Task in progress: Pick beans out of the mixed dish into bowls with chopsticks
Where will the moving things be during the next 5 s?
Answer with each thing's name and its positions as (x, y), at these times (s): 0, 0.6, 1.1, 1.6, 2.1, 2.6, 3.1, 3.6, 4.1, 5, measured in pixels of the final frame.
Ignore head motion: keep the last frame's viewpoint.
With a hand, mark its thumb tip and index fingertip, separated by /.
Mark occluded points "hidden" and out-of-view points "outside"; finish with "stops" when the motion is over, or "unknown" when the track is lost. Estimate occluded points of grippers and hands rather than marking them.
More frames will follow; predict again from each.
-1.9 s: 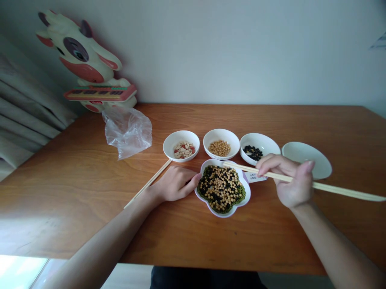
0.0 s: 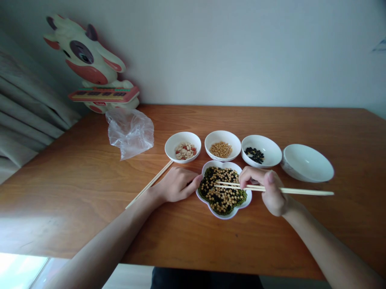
pair of wooden chopsticks: (274, 189) (279, 189) (291, 185) (291, 184) (291, 183) (308, 180) (301, 181) (282, 187) (275, 190) (297, 178)
right hand: (270, 175)/(244, 192) (275, 174)/(246, 190) (290, 170)/(258, 192) (286, 169)/(259, 191) (281, 168)/(259, 193) (357, 164)/(281, 175) (311, 158)/(266, 175) (273, 172)/(249, 196) (268, 176)/(244, 195) (319, 160)/(268, 166)

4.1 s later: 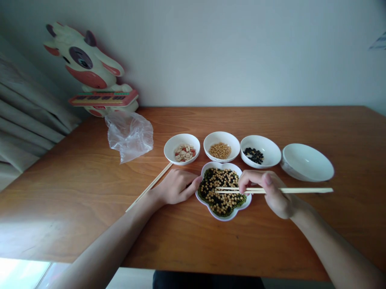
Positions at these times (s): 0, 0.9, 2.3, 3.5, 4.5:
pair of wooden chopsticks: (274, 190) (295, 178) (265, 191) (268, 193) (282, 195)
right hand: (266, 177)/(244, 196) (317, 160)/(266, 166) (253, 173)/(237, 199) (254, 177)/(238, 200) (273, 175)/(247, 199)

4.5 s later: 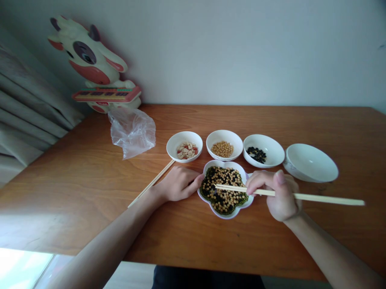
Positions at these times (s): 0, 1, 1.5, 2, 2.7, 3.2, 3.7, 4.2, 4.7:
pair of wooden chopsticks: (286, 195) (274, 192) (271, 192) (269, 191) (302, 180) (271, 195) (267, 193) (268, 193) (289, 192)
right hand: (278, 174)/(250, 197) (266, 178)/(245, 200) (267, 174)/(243, 197) (259, 174)/(240, 197) (328, 165)/(273, 168) (264, 178)/(242, 202) (261, 174)/(241, 201) (261, 175)/(239, 199) (299, 174)/(254, 193)

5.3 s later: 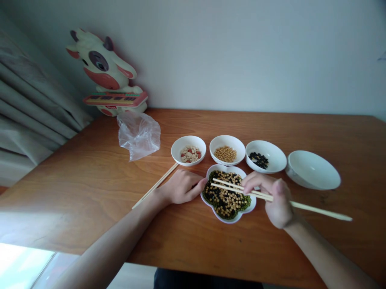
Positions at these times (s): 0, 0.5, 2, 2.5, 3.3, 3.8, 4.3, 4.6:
pair of wooden chopsticks: (279, 200) (268, 202) (274, 203) (298, 177) (283, 190) (295, 188) (278, 192) (280, 192)
right hand: (281, 184)/(246, 197) (261, 188)/(240, 204) (267, 187)/(242, 204) (319, 156)/(272, 164) (274, 172)/(252, 195) (298, 166)/(260, 188) (267, 175)/(249, 196) (269, 174)/(250, 196)

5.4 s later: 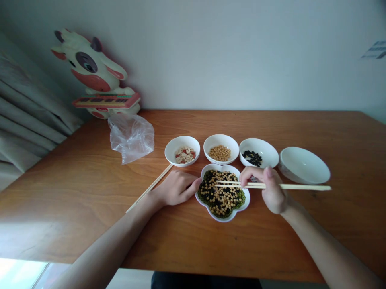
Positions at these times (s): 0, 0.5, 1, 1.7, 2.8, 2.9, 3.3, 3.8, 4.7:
pair of wooden chopsticks: (273, 186) (268, 185) (274, 187) (273, 187) (269, 190) (268, 191) (269, 191) (272, 188) (304, 184)
right hand: (270, 169)/(246, 191) (259, 168)/(242, 192) (269, 168)/(245, 191) (266, 169)/(245, 193) (261, 175)/(241, 195) (259, 175)/(241, 195) (261, 174)/(241, 195) (266, 171)/(243, 191) (343, 168)/(278, 177)

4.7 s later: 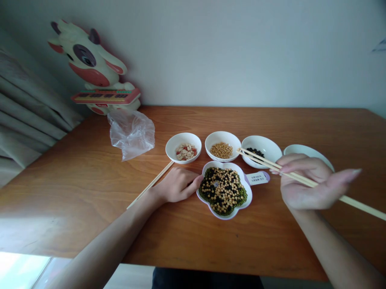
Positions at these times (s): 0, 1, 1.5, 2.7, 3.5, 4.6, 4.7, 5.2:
pair of wooden chopsticks: (309, 182) (268, 188) (271, 187) (286, 186) (272, 185) (269, 188) (269, 188) (272, 188)
right hand: (352, 166)/(282, 175) (258, 171)/(241, 191) (265, 170)/(245, 192) (285, 166)/(252, 186) (263, 168)/(244, 190) stops

